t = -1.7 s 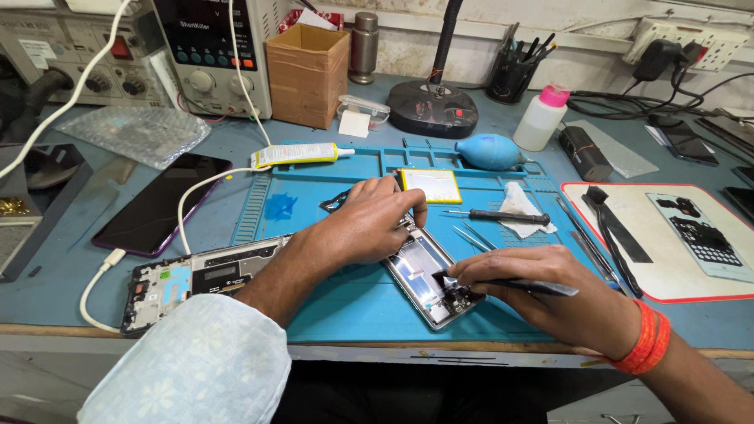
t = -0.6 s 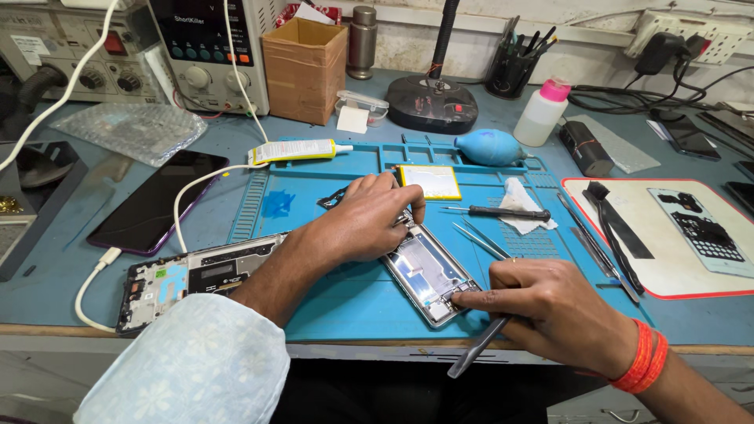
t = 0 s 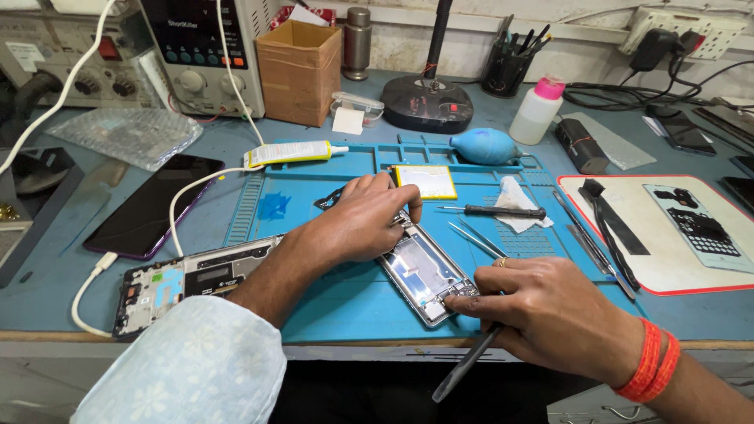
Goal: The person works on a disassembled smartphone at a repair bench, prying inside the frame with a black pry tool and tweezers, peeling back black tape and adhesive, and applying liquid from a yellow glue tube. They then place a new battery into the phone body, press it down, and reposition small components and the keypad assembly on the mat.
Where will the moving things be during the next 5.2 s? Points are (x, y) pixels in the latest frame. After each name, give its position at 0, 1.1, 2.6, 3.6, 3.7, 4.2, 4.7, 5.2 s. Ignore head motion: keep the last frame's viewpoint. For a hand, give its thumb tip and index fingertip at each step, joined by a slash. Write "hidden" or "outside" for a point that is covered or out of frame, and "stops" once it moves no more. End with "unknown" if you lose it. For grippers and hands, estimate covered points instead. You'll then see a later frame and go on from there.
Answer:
silver phone frame with black flap: (422, 272) (420, 271) (416, 272) (394, 275) (396, 275) (426, 274) (431, 282) (428, 283)
black pry tool: (469, 359) (466, 349) (482, 338) (533, 245) (535, 264) stops
silver tweezers: (481, 243) (481, 243) (481, 243) (481, 243) (504, 253) (567, 232) (559, 218) (528, 267)
left hand: (396, 232)/(413, 219) (394, 232)/(412, 217) (395, 229)/(407, 197) (349, 293)/(388, 219) (353, 291)/(391, 217) (402, 311)/(414, 231) (406, 326)/(413, 245) (410, 327)/(417, 244)
right hand: (486, 337)/(446, 305) (483, 328)/(454, 296) (497, 324)/(456, 292) (520, 266)/(534, 254) (511, 276)/(525, 266) (584, 219)/(585, 217) (576, 223)/(584, 215) (532, 284)/(531, 265)

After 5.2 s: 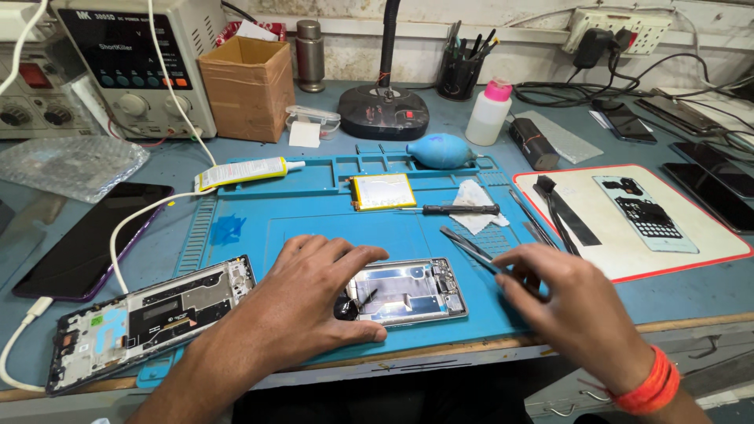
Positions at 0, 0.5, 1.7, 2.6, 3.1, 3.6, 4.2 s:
left hand: (383, 341)/(385, 255) (381, 337)/(379, 256) (353, 258)/(356, 249) (357, 261)/(354, 255) (357, 275)/(352, 266) stops
right hand: (500, 283)/(498, 263) (580, 292)/(585, 282) (453, 274)/(459, 266) (427, 275)/(433, 267) (423, 273)/(427, 263) (423, 268)/(433, 260) (417, 266)/(437, 257)

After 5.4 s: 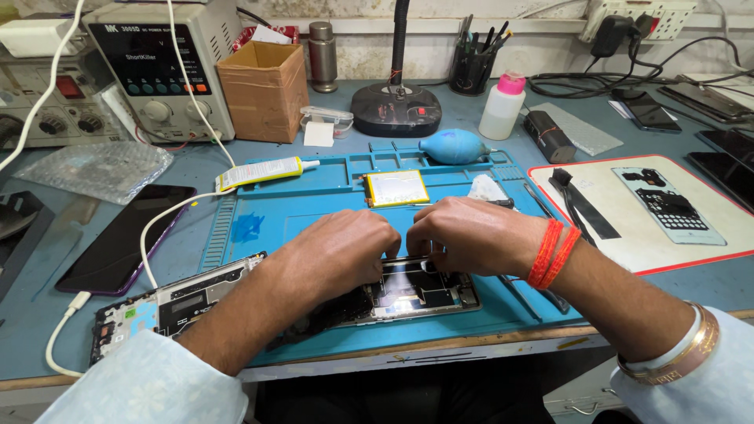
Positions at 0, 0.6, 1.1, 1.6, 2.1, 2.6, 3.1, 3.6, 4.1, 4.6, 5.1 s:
silver tweezers: (509, 287) (509, 287) (489, 261) (495, 264) (497, 264) (495, 264) (505, 249) (535, 233) (529, 299) (507, 307) (472, 294)
blue adhesive liner strip: hidden hidden hidden (437, 265) (424, 247) (409, 225) (393, 201) (396, 231) hidden hidden hidden
left hand: (370, 267)/(383, 261) (387, 278)/(386, 256) (431, 276)/(446, 254) (434, 271)/(447, 266) (429, 261)/(430, 259) (396, 226)/(393, 224) (382, 194)/(382, 198) (385, 190)/(389, 181) (396, 211)/(400, 219) (393, 201)/(397, 203) (406, 216)/(412, 217)
right hand: (440, 267)/(420, 258) (490, 271)/(517, 261) (495, 271)/(510, 266) (493, 271)/(509, 271) (494, 272)/(512, 272) (492, 272)/(510, 272) (515, 255)/(522, 254) (520, 241)/(525, 234) (506, 308)/(506, 285) (494, 314)/(494, 292) (481, 315)/(477, 291)

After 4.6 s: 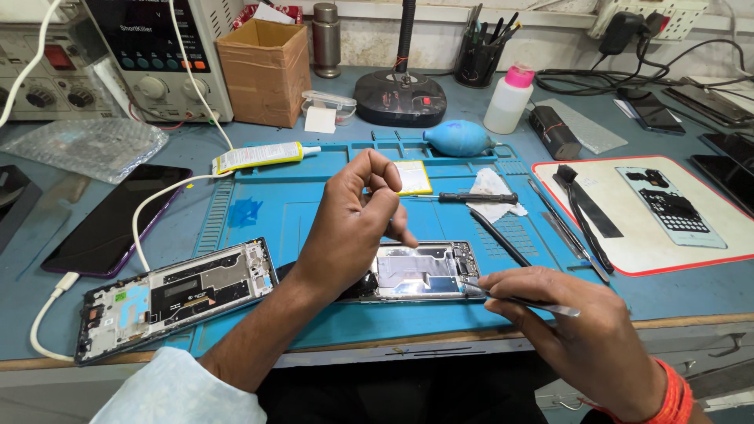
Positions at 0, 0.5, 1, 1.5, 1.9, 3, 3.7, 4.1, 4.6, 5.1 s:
silver tweezers: (524, 302) (494, 288) (499, 337) (496, 331) (510, 335) (539, 326) stops
blue adhesive liner strip: (430, 285) (430, 285) (430, 285) hidden hidden (325, 227) (255, 201) (250, 198) (250, 195) (246, 211)
left hand: (396, 190)/(399, 192) (409, 205)/(415, 207) (440, 275)/(442, 253) (437, 289)/(443, 263) (440, 286)/(442, 275) (334, 196)/(325, 184) (256, 189)/(251, 176) (251, 177)/(246, 165) (250, 173)/(239, 166) (246, 206)/(225, 192)
right hand: (495, 309)/(496, 286) (482, 309)/(479, 285) (491, 353)/(478, 316) (482, 328)/(467, 304) (486, 328)/(484, 307) (500, 313)/(503, 299) stops

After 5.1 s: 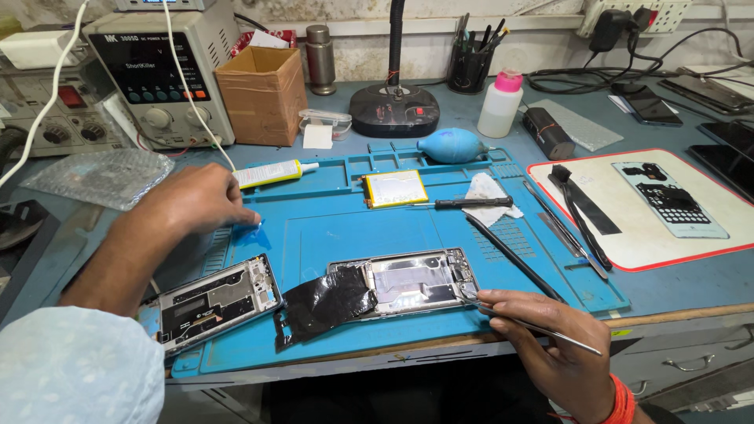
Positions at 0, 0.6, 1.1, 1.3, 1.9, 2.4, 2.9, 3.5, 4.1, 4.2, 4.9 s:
silver tweezers: (534, 327) (535, 330) (540, 326) (540, 327) (549, 322) (339, 150) (284, 151) (284, 147) (281, 167) (284, 155) (485, 253)
blue adhesive liner strip: (251, 230) (248, 216) (250, 218) (248, 215) (240, 204) (240, 212) (244, 202) (253, 208) (265, 214) stops
left hand: (252, 225)/(232, 212) (280, 176)/(273, 170) (271, 140)/(293, 138) (259, 150)/(284, 133) (219, 115)/(263, 112) (216, 114)/(266, 108) (214, 112)/(264, 108) (208, 108)/(264, 105) (244, 120)/(263, 113) (253, 122)/(266, 110) (360, 309)/(364, 232)
right hand: (496, 317)/(501, 303) (495, 317)/(501, 302) (496, 317)/(500, 303) (496, 317)/(500, 303) (495, 314)/(500, 296) (326, 182)/(328, 164) (283, 173)/(285, 159) (281, 173)/(290, 166) (282, 190)/(283, 176) (282, 181)/(284, 165) (485, 264)/(484, 246)

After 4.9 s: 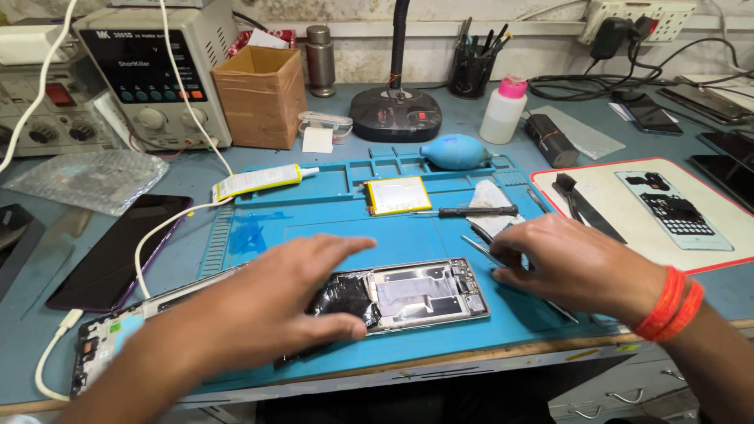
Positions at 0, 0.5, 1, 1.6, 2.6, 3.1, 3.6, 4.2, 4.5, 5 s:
silver tweezers: (518, 278) (564, 277) stops
yellow-edged phone battery: (398, 196) (398, 196) (397, 192) (401, 185) (424, 238) (422, 242) (428, 257) (431, 236) (440, 233) (440, 238)
left hand: (361, 328)/(365, 241) (374, 348)/(372, 262) (380, 346)/(375, 267) (382, 342)/(376, 265) (373, 229)/(379, 215) (373, 228)/(377, 209) (376, 232)/(386, 225) (374, 226)/(397, 224) (390, 242)/(394, 238) (384, 236)/(389, 242)
right hand: (494, 275)/(493, 256) (475, 221)/(486, 191) (393, 210)/(412, 158) (403, 184)/(408, 182) (449, 235)/(425, 224) (448, 243)/(427, 227) (477, 239)/(402, 243) (429, 282)/(448, 197) (433, 273)/(459, 194) (436, 275)/(453, 200)

